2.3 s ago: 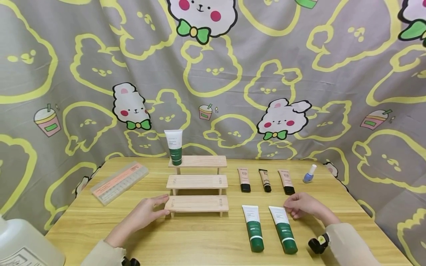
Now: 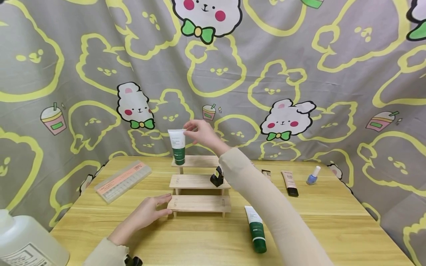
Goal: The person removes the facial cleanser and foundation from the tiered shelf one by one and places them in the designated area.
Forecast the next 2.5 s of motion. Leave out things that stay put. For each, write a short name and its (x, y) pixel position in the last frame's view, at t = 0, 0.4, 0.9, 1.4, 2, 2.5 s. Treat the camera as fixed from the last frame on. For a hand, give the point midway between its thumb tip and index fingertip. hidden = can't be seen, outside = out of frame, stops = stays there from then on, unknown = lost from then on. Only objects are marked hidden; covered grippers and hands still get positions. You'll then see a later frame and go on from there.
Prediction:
white and green facial cleanser tube: (178, 146) (178, 146) (179, 147) (190, 151) (223, 162) hidden
right hand: (183, 131) (182, 131) (183, 132) (197, 134) (232, 145) unknown

